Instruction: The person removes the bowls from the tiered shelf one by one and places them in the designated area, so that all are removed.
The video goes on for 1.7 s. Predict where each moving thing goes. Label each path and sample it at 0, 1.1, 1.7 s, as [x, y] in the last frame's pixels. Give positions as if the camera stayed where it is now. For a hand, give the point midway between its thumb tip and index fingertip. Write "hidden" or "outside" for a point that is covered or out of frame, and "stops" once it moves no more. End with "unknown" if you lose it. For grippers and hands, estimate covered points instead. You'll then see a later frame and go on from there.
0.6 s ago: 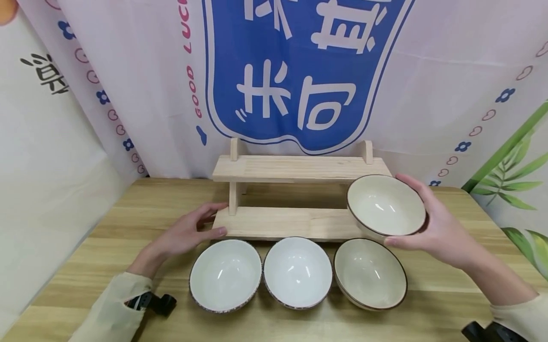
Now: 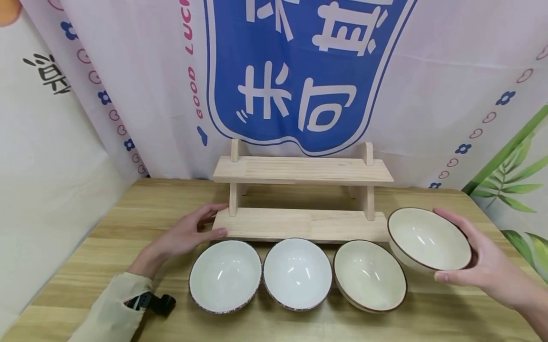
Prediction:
cream bowl with brown rim: [429, 241] [440, 271] [443, 274]
right hand: [428, 240] [441, 267] [442, 270]

